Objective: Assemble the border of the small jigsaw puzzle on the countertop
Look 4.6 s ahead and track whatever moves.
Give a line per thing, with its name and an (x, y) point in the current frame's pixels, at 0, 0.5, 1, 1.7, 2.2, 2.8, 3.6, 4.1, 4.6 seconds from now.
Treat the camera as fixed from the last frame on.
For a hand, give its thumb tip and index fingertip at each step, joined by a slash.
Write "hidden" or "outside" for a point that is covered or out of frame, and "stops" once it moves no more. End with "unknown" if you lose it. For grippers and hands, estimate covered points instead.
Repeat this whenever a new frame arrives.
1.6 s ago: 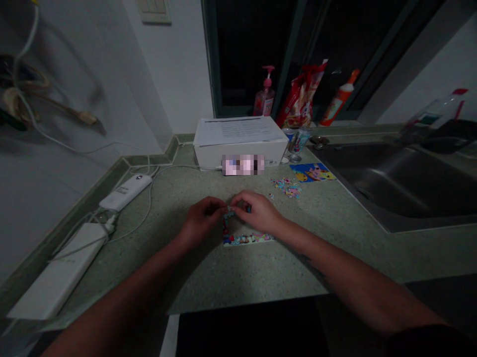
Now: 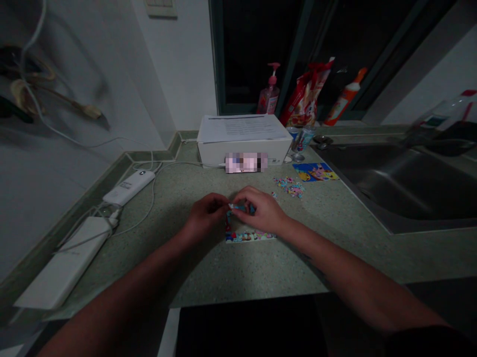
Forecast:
white patterned puzzle piece: hidden hidden hidden (268, 212) (270, 217) (270, 217) (272, 225) (272, 224) (268, 197)
left hand: (230, 208)/(227, 207) (232, 210)/(228, 205) (230, 207)/(226, 207) (231, 221)/(237, 216) (230, 221)/(237, 216) (230, 221)/(237, 217) (231, 222)/(237, 218) (230, 220)/(237, 216) (228, 215)/(234, 211)
right hand: (233, 210)/(233, 206) (234, 208)/(233, 207) (234, 210)/(230, 205) (272, 215)/(271, 211) (275, 220)/(272, 217) (274, 221)/(271, 217) (277, 229)/(273, 225) (277, 227)/(273, 222) (272, 199)/(268, 196)

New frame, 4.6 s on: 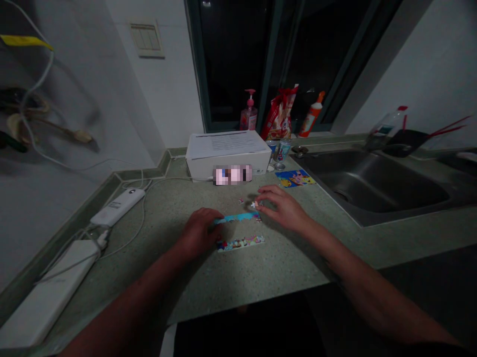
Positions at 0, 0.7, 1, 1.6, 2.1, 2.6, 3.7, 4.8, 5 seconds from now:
white patterned puzzle piece: (253, 204) (268, 232) (268, 233) (258, 216) (229, 204) stops
pink patterned puzzle piece: (242, 202) (242, 202) (242, 202) (242, 202) (242, 201) (242, 200) (266, 235) stops
left hand: (218, 224)/(224, 220) (221, 228)/(227, 224) (221, 229)/(227, 225) (221, 229)/(227, 225) (220, 229)/(227, 224) (220, 229)/(227, 224) (238, 255)/(244, 254) (237, 254)/(244, 252) (232, 242)/(238, 242)
right hand: (257, 206)/(253, 203) (271, 236)/(274, 235) (271, 236)/(274, 236) (261, 220)/(263, 218) (236, 204)/(234, 199) (243, 202)/(239, 200) (268, 235)/(266, 238) (268, 231)/(263, 233) (269, 213)/(264, 215)

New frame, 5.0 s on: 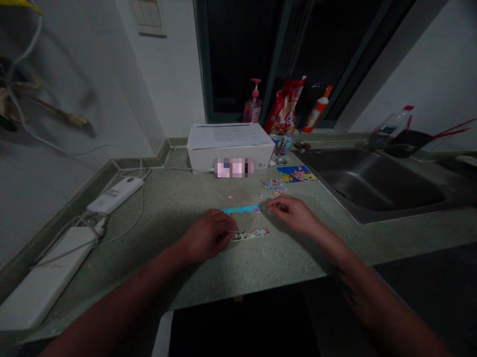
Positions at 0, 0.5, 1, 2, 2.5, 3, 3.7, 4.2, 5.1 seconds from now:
white patterned puzzle piece: (230, 196) (230, 196) (230, 196) (230, 196) (229, 197) (262, 187) (261, 217) (262, 219) (263, 224)
left hand: (233, 234)/(238, 234) (216, 215)/(223, 215) (218, 217)/(225, 216) (219, 218)/(226, 217) (220, 218)/(227, 218) (219, 218)/(226, 216) (221, 219)/(228, 218) stops
right hand: (270, 208)/(265, 209) (265, 193)/(259, 194) (262, 197)/(260, 197) (255, 196)/(252, 194) (231, 200)/(232, 199) (264, 187)/(263, 187) (262, 218)/(260, 218) (264, 218)/(262, 218) (265, 223)/(263, 224)

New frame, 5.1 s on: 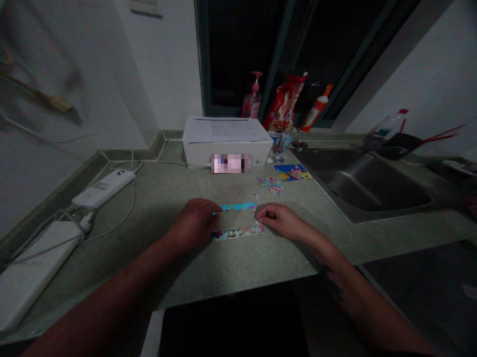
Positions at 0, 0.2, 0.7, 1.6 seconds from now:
right hand: (260, 221)/(258, 222) (259, 221)/(257, 222) (259, 211)/(256, 212) (258, 207)/(258, 205)

